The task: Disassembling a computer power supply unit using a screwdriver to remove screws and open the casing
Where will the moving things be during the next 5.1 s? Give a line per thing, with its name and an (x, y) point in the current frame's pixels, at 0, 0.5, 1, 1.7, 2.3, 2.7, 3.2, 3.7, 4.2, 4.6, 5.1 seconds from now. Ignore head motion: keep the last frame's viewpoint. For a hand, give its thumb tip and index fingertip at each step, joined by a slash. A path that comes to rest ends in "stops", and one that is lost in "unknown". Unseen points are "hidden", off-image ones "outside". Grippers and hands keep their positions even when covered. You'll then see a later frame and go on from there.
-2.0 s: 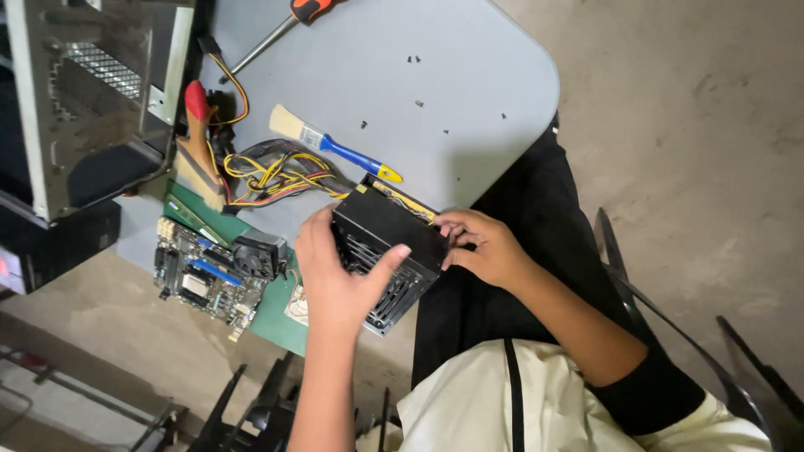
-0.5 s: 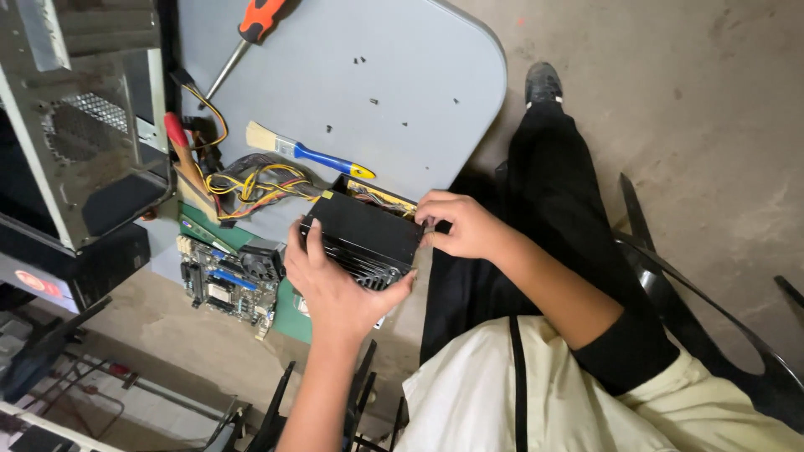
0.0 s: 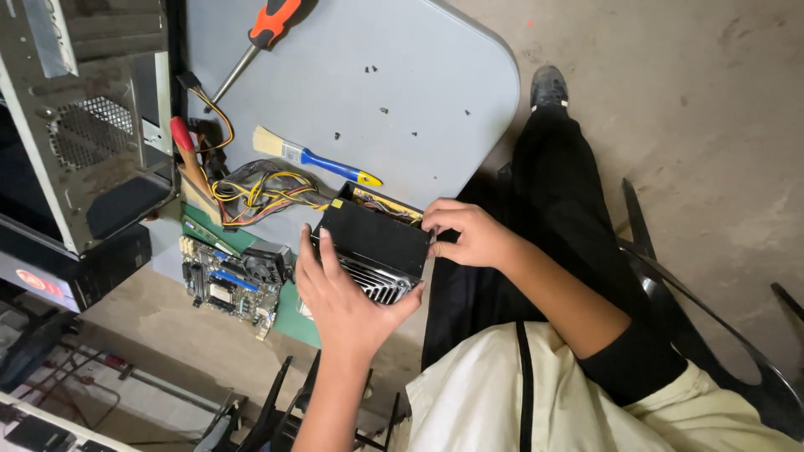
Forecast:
black power supply casing with fan grille: (371, 251) (373, 236) (373, 235) (372, 231) (374, 230) (375, 229) (366, 262) (373, 257) (352, 274) (346, 288) (346, 288)
left hand: (427, 283)/(325, 231) (421, 273)/(325, 219) (420, 268)/(324, 216) (426, 258)/(332, 223) (430, 253)/(344, 231) (431, 252)/(352, 224) (361, 290)/(339, 283) (364, 280)/(362, 270) (339, 295)/(323, 281) (329, 301)/(297, 295) (334, 314)/(306, 310)
right hand: (421, 252)/(418, 235) (424, 255)/(427, 211) (423, 252)/(425, 214) (426, 248)/(422, 208) (427, 248)/(419, 209) (430, 248)/(418, 209) (426, 236)/(420, 204) (419, 215)/(422, 200) (401, 227)/(407, 214) (366, 195)/(370, 176) (363, 125)/(357, 127)

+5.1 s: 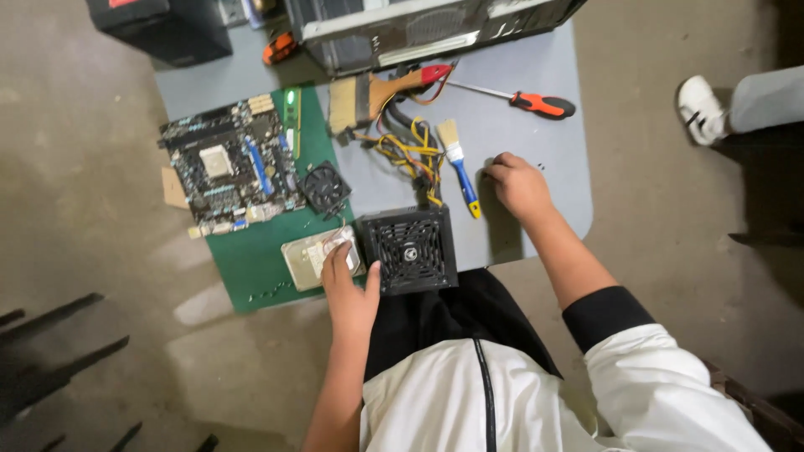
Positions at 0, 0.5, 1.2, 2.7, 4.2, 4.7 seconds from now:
orange and black screwdriver: (516, 99) (516, 99) (516, 99) (516, 99) (606, 175) (417, 243)
left hand: (374, 263)/(347, 242) (366, 264)/(349, 248) (381, 251)/(355, 217) (382, 236)/(363, 211) (367, 290)/(365, 286) (382, 288)/(369, 271)
right hand: (497, 176)/(490, 173) (491, 221)/(496, 221) (384, 225)/(386, 222) (481, 228)/(495, 221) (660, 182)/(661, 166) (449, 257)/(467, 220)

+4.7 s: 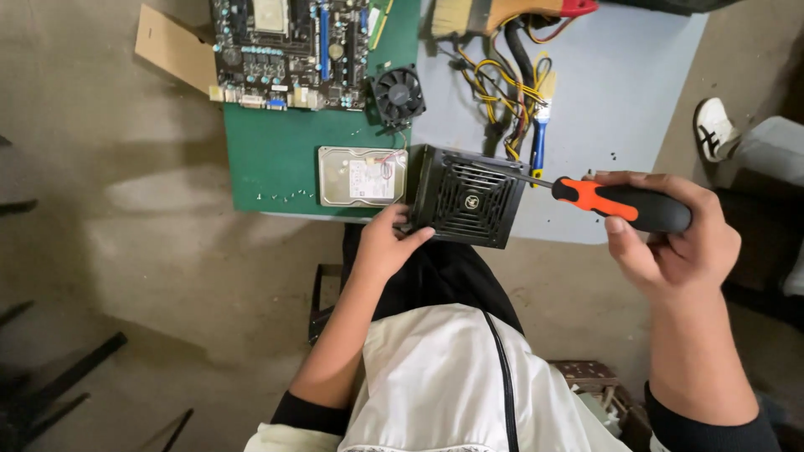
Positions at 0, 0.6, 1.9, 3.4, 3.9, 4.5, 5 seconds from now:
black power supply casing with fan grille: (470, 200) (473, 196) (467, 203) (480, 211) (482, 209) (484, 209) (482, 217)
orange and black screwdriver: (578, 193) (729, 228) (600, 74) stops
left hand: (431, 231)/(411, 210) (426, 224)/(406, 207) (410, 198)/(403, 193) (428, 194)/(415, 200) (428, 193)/(419, 192) (448, 174)/(413, 190) (474, 205)/(430, 183)
right hand: (609, 220)/(644, 185) outside/(781, 217) (503, 215)/(517, 199) (520, 209)/(512, 206) (532, 218)/(530, 197) (518, 226)/(513, 205) (511, 236)/(517, 203)

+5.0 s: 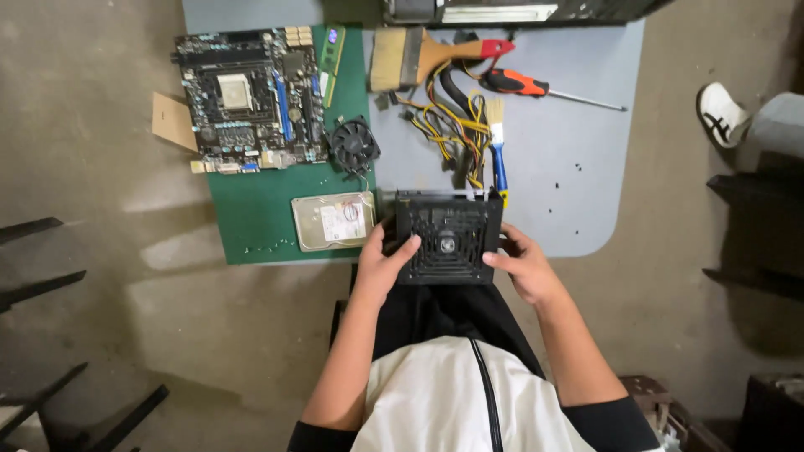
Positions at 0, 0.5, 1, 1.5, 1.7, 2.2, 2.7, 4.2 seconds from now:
black power supply casing with fan grille: (447, 242) (448, 252) (449, 249) (449, 248) (451, 248) (460, 258) (456, 247) (450, 237)
left hand: (425, 233)/(393, 216) (416, 252)/(393, 206) (396, 251)/(396, 208) (393, 253)/(406, 212) (397, 252)/(406, 222) (390, 252)/(398, 234) (398, 231)/(394, 230) (403, 248)/(405, 227)
right hand: (478, 257)/(484, 223) (477, 271)/(486, 221) (479, 269)/(485, 223) (481, 271)/(485, 220) (481, 273)/(488, 223) (495, 288)/(497, 248) (492, 272)/(510, 219) (412, 239)/(415, 236)

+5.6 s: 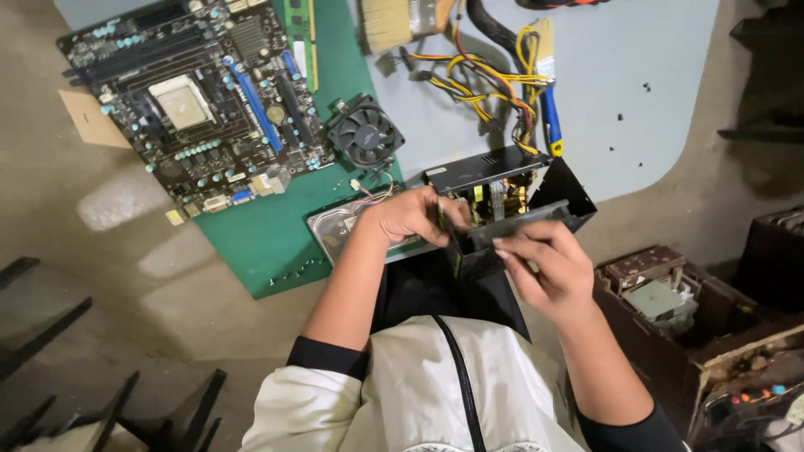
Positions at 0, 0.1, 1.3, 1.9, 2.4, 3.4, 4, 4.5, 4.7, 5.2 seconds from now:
black power supply casing with fan grille: (518, 231) (516, 231) (515, 242) (516, 241) (507, 240) (519, 262) (526, 265) (520, 262) (526, 261) (542, 269)
left hand: (450, 249)/(465, 222) (450, 250)/(464, 221) (444, 230)/(452, 215) (459, 261)/(465, 228) (435, 240)/(451, 232) (445, 238)/(462, 222) (462, 241)/(477, 222) (462, 238)/(472, 224) (469, 243)/(473, 219) (470, 258)/(478, 230)
right hand: (505, 246)/(500, 241) (514, 240)/(510, 234) (588, 215)/(582, 214) (591, 217)/(584, 216) (640, 226)/(642, 225) (536, 261)/(539, 263) (522, 258)/(531, 239) (513, 244)/(524, 230) (526, 253)/(538, 234) (545, 257)/(545, 251)

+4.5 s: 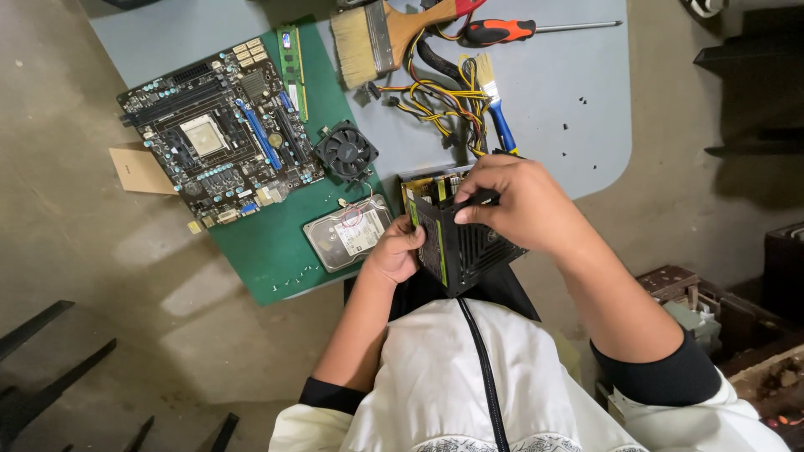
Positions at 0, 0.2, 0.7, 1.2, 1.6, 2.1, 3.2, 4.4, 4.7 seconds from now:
black power supply casing with fan grille: (472, 239) (477, 238) (489, 241) (486, 240) (490, 234) (493, 234) (485, 229) stops
orange and black screwdriver: (533, 29) (533, 29) (533, 29) (533, 29) (533, 29) (535, 32) (674, 308) (664, 287) (637, 281)
left hand: (428, 228)/(436, 216) (435, 233)/(438, 214) (437, 245)/(441, 220) (430, 237)/(443, 215) (434, 235)/(447, 214) (432, 240)/(467, 208) (422, 231)/(433, 218) (425, 228)/(439, 215) (420, 226)/(431, 214)
right hand: (456, 216)/(464, 204) (464, 220)/(473, 204) (476, 220)/(477, 215) (476, 220)/(472, 204) (557, 112)/(561, 101) (536, 35)/(524, 24) (636, 296)/(658, 291) (617, 289)/(686, 268) (723, 331)/(772, 280)

